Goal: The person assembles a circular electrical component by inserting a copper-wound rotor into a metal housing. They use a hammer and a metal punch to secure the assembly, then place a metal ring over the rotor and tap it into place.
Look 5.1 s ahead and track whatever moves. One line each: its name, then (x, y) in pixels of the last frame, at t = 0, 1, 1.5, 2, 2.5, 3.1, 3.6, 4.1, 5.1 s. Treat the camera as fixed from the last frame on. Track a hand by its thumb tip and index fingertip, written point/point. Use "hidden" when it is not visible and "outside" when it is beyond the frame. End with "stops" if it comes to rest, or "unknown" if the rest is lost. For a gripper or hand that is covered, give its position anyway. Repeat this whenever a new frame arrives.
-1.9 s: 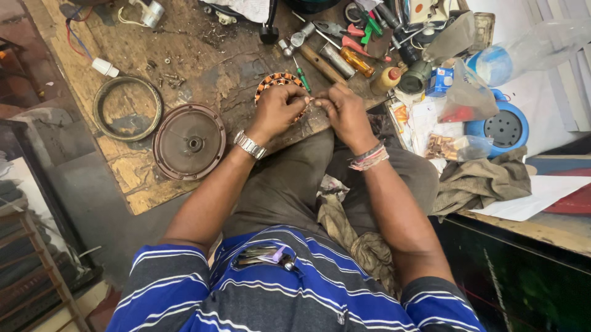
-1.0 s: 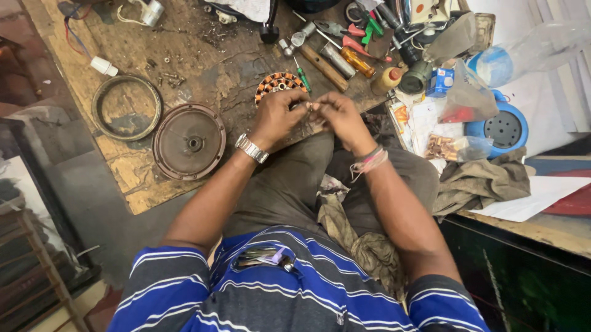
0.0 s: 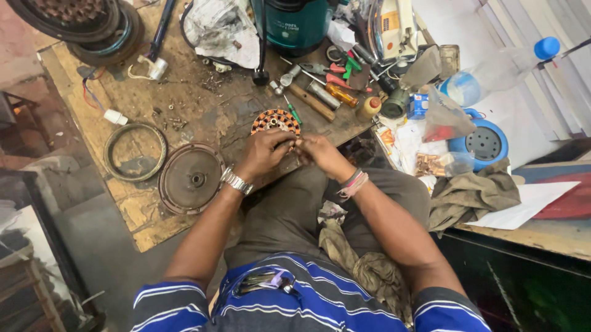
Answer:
left hand: (290, 146)/(292, 138) (282, 144)/(280, 144) (276, 148)/(276, 139) (275, 151)/(275, 147) (272, 150)/(274, 143) (285, 151)/(256, 110) (286, 152)/(255, 111) (287, 153)/(252, 116) (289, 156)/(253, 118)
right hand: (296, 142)/(296, 151) (295, 149)/(291, 141) (292, 143)/(292, 133) (291, 156)/(289, 151) (285, 154)/(286, 148) (290, 142)/(292, 136) (289, 139)/(293, 135) (282, 137)/(283, 131) (278, 134)/(283, 133)

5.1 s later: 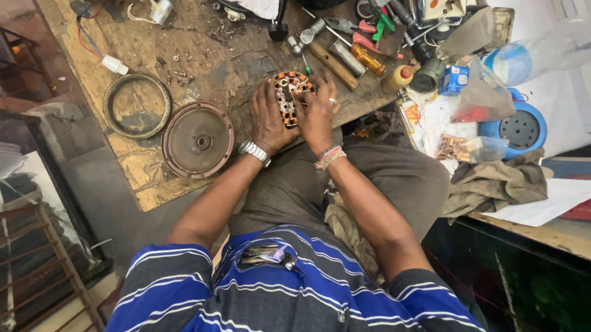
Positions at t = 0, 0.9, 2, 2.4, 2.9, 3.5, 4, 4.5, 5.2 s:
left hand: (305, 125)/(269, 81) (304, 124)/(271, 80) (303, 124)/(267, 80) (301, 126)/(270, 81) (290, 98)/(279, 78) (290, 91)/(277, 73) stops

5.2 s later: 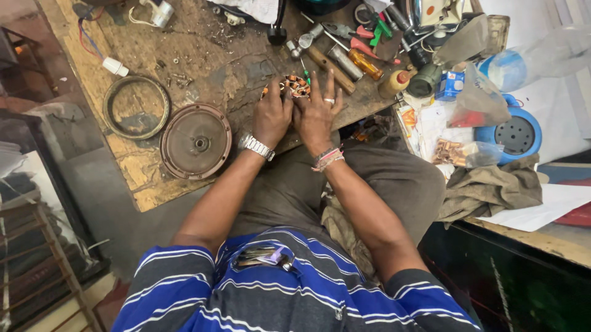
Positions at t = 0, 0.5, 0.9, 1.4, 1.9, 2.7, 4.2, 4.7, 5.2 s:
copper-wound rotor with shaft and wires: (289, 94) (291, 100) (290, 103) (287, 111) (303, 110) (304, 116) stops
small green screwdriver: (306, 73) (306, 73) (306, 73) (329, 80) (345, 80) (329, 85) (326, 84) (327, 84) (320, 87)
left hand: (290, 94)/(280, 77) (289, 101)/(277, 80) (288, 102)/(281, 88) (281, 92)/(280, 76) (303, 91)/(305, 77) (307, 95)/(310, 81) stops
right hand: (294, 105)/(294, 98) (313, 97)/(316, 90) (315, 94)/(308, 84) (331, 87)/(335, 75) (338, 78)/(355, 61) (320, 85)/(327, 79) (321, 85)/(324, 77) (320, 84)/(326, 79) (318, 89)/(320, 85)

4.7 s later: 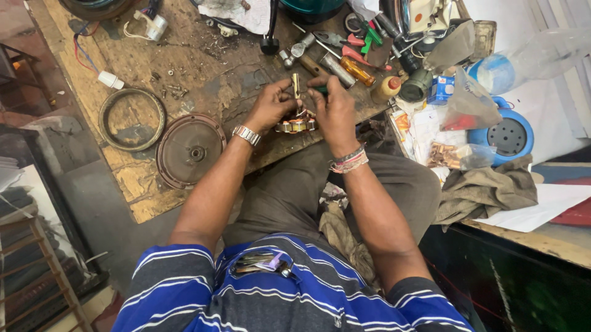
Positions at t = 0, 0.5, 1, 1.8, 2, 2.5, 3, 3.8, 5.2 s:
copper-wound rotor with shaft and wires: (297, 123) (296, 123) (314, 137) (279, 101) stops
small green screwdriver: (318, 89) (310, 93) (341, 74) (302, 83) stops
left hand: (301, 103)/(304, 86) (301, 104)/(304, 86) (315, 128)/(314, 105) (276, 105)/(277, 82) (276, 107)/(274, 91) (275, 105)/(272, 89) (276, 106)/(274, 89) (277, 107)/(272, 91) (277, 103)/(278, 79)
right hand: (312, 90)/(316, 84) (309, 94)/(310, 90) (338, 73)/(346, 68) (286, 116)/(287, 106) (287, 115)/(285, 104) stops

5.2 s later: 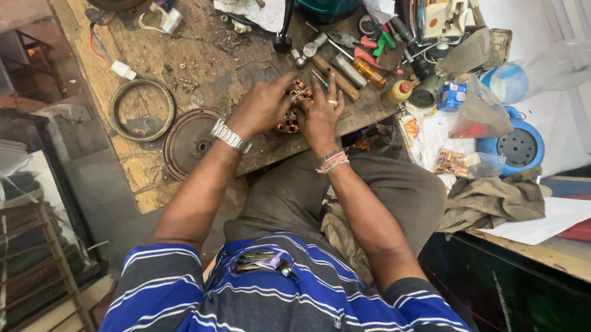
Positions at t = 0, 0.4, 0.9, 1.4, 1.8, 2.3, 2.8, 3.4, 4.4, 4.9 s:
left hand: (290, 101)/(293, 77) (292, 101)/(299, 90) (289, 88)/(287, 82) (292, 86)/(293, 78) (294, 79)/(293, 72) (297, 102)/(301, 93) (301, 104)/(306, 94) (301, 89)/(299, 86) (299, 106)/(299, 86) (281, 81)/(279, 91)
right hand: (297, 110)/(299, 103) (298, 112)/(297, 104) (310, 101)/(302, 85) (303, 105)/(295, 89) (299, 109)/(295, 98) (299, 112)/(299, 101) (302, 110)/(303, 103) (305, 112)/(305, 97) (306, 98)/(302, 90) (338, 82)/(343, 67)

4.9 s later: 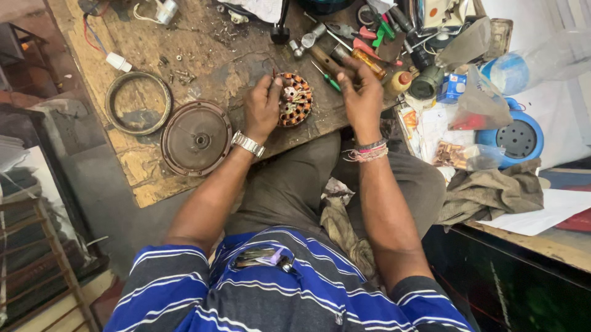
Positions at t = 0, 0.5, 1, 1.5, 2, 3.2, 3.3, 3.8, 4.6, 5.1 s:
copper-wound rotor with shaft and wires: (291, 100) (310, 104) (318, 102) (351, 83) (358, 94) (342, 99) (341, 99) (334, 103) (328, 107) (326, 108)
round brown metal housing cover: (197, 138) (197, 138) (197, 138) (197, 145) (250, 68) (266, 105) (265, 105) (263, 111) stops
left hand: (280, 77)/(278, 88) (263, 59)/(276, 67) (230, 65)/(248, 79) (194, 164)/(224, 162) (247, 106)/(246, 96) (256, 122)/(250, 110) (243, 115)/(220, 104) (295, 59)/(292, 56) (279, 53)/(282, 50) (238, 82)/(230, 75)
right hand: (337, 78)/(342, 62) (350, 91)/(315, 78) (349, 89)/(327, 75) (395, 77)/(352, 65) (348, 120)/(387, 52) (375, 85)/(343, 84) (378, 84)/(343, 84) (366, 89)/(338, 82) (359, 94)/(329, 88) (355, 93)/(330, 89)

